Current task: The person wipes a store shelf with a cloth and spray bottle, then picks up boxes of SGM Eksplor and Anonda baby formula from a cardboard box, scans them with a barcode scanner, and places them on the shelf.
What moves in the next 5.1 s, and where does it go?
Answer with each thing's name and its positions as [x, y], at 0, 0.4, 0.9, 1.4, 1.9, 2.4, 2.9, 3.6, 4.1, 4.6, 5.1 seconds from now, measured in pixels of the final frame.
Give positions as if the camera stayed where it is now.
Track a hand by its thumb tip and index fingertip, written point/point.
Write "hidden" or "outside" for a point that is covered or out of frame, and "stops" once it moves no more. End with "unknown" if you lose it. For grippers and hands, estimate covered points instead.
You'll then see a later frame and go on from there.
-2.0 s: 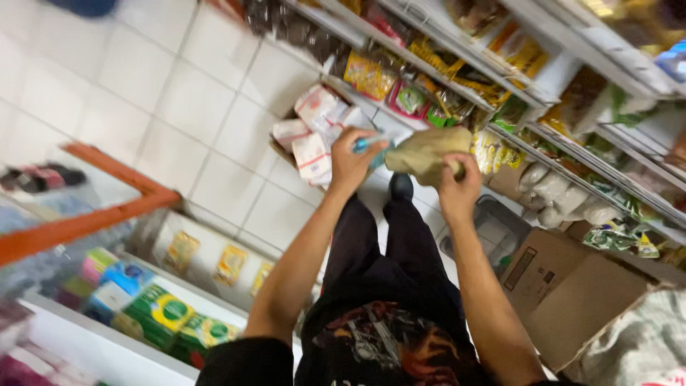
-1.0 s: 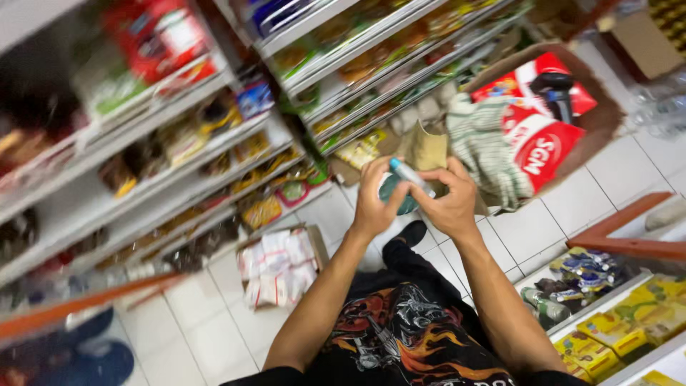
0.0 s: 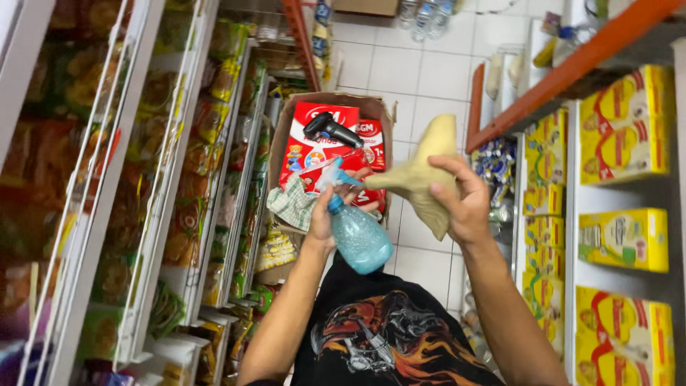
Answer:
yellow-khaki cleaning cloth: [424, 176] [439, 166] [495, 181] [554, 217] [635, 228] outside hidden hidden hidden hidden hidden
blue spray bottle: [354, 225] [375, 196] [408, 191] [484, 217] [569, 216] outside outside outside outside outside outside
left hand: [328, 185]/[354, 174] [363, 150]/[392, 148] [442, 177]/[446, 176] [538, 208]/[525, 213] [616, 217]/[617, 215] outside outside outside outside outside unknown
right hand: [430, 186]/[432, 160] [452, 191]/[464, 161] [497, 205]/[512, 183] [563, 238]/[573, 219] [645, 257]/[655, 241] outside unknown

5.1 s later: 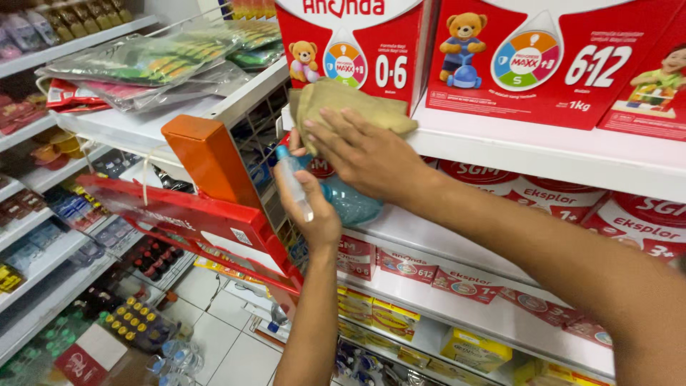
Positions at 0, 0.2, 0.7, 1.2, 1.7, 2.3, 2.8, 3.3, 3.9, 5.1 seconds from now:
yellow-khaki cleaning cloth: [345, 107] [353, 105] [588, 150] [477, 108] [590, 119] [534, 145] [507, 122] outside outside outside
blue spray bottle: [334, 195] [344, 189] [420, 201] [422, 203] [430, 203] [419, 208] [426, 212] [514, 213] [514, 216] [656, 245]
left hand: [301, 170]/[303, 152] [310, 160]/[314, 142] [445, 180]/[439, 158] [445, 183]/[441, 167] [454, 184]/[450, 169] [444, 190]/[440, 182] [450, 195]/[453, 178] [552, 208]/[559, 187] [544, 212]/[560, 186] outside
right hand: [338, 161]/[315, 133] [344, 159]/[325, 127] [591, 201]/[557, 135] [472, 153]/[448, 117] [598, 167]/[580, 131] [510, 197]/[486, 162] [475, 184]/[456, 145] outside outside outside

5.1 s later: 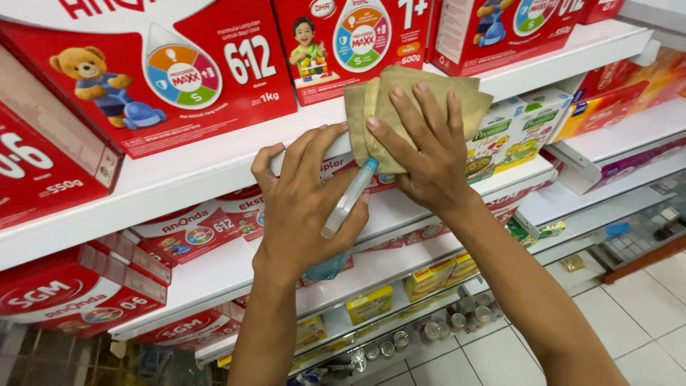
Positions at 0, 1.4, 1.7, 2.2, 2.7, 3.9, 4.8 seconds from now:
yellow-khaki cleaning cloth: [413, 107] [620, 62] [634, 64] [507, 104] [302, 167] [134, 199] [420, 76]
blue spray bottle: [341, 220] [499, 173] [491, 176] [426, 222] [260, 308] [180, 333] [315, 227]
left hand: [363, 202]/[362, 175] [517, 167]/[514, 131] [513, 167]/[507, 135] [448, 200]/[443, 180] [257, 277]/[249, 255] [136, 325]/[139, 300] [336, 197]/[324, 182]
right hand: [391, 152]/[386, 122] [606, 93]/[610, 56] [605, 78]/[626, 44] [489, 143]/[477, 104] [280, 218]/[235, 200] [122, 286]/[71, 268] [422, 100]/[391, 81]

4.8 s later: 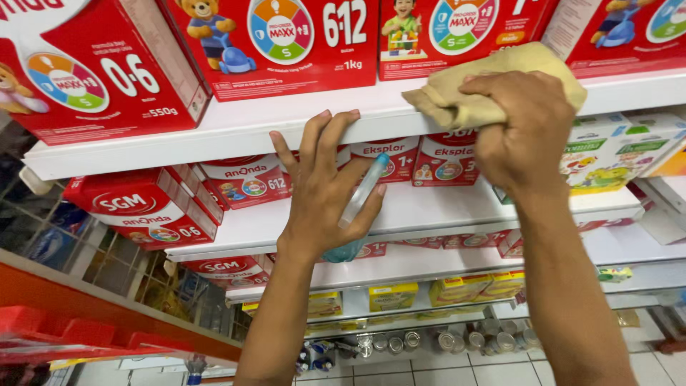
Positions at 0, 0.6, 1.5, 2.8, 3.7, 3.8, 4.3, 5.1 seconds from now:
yellow-khaki cleaning cloth: [498, 86] [517, 111] outside [561, 163] [665, 177] [663, 145] [524, 225] [495, 223]
blue spray bottle: [354, 214] [403, 209] [565, 199] [478, 266] [456, 262] [457, 260] [402, 283] [394, 290]
left hand: [381, 190]/[372, 173] [432, 186]/[418, 167] [618, 179]/[604, 150] [492, 254]/[492, 236] [468, 243]/[469, 223] [468, 235]/[472, 219] [416, 256]/[417, 245] [407, 274]/[400, 259]
right hand: [494, 111]/[465, 86] [483, 153]/[480, 130] outside [586, 192]/[581, 166] [685, 203]/outside [596, 159]/[634, 122] [536, 229]/[529, 214] [485, 241]/[484, 221]

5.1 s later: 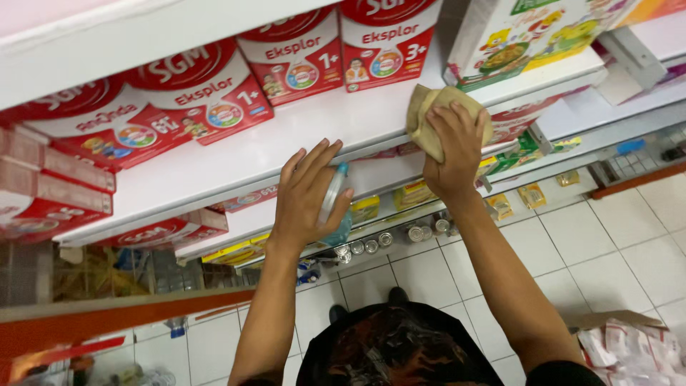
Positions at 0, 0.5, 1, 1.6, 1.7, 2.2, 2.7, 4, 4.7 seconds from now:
yellow-khaki cleaning cloth: [442, 118] [277, 168] [169, 164] [155, 189] [150, 194] [132, 200] [196, 172] [127, 202] [215, 154]
blue spray bottle: [336, 210] [243, 250] [160, 264] [136, 274] [132, 279] [135, 274] [148, 277] [142, 285] [142, 273]
left hand: [347, 191]/[338, 176] [235, 225]/[226, 212] [130, 238]/[132, 230] [99, 262]/[107, 245] [95, 262]/[96, 246] [104, 257]/[87, 242] [120, 252]/[128, 234] [101, 263]/[103, 250] [73, 204]/[142, 207]
right hand: [432, 140]/[430, 117] [266, 201]/[243, 172] [159, 199]/[120, 173] [162, 218]/[113, 214] [158, 225]/[108, 218] [132, 244]/[85, 232] [210, 205]/[159, 187] [147, 239]/[92, 239] [220, 174]/[195, 152]

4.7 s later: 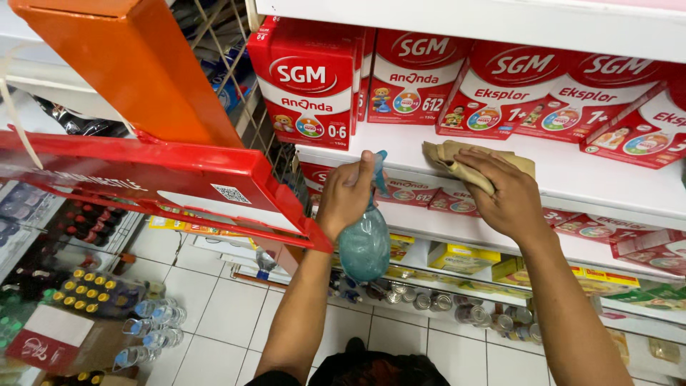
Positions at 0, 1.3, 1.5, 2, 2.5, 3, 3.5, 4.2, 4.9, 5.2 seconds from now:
yellow-khaki cleaning cloth: [477, 164] [417, 148] [402, 147] [425, 151] [491, 168] [475, 162] [559, 164] [599, 178] [605, 160] [563, 180]
blue spray bottle: [364, 229] [367, 202] [365, 214] [370, 215] [410, 219] [419, 222] [406, 217] [410, 221] [450, 230] [468, 233]
left hand: [367, 150]/[384, 176] [379, 191]/[370, 177] [375, 193]/[368, 182] [381, 193]/[372, 181] [428, 203]/[422, 186] [438, 205]/[432, 185] [424, 201]/[416, 185] [431, 206]/[422, 190] [473, 220]/[463, 204] [492, 224]/[488, 202]
right hand: [465, 182]/[460, 155] [384, 168]/[397, 132] [378, 179]/[373, 139] [389, 161]/[401, 130] [488, 196]/[476, 160] [450, 188]/[457, 152] [534, 173]/[545, 158] [571, 184]/[582, 167] [610, 179]/[610, 179] [554, 210]/[562, 175]

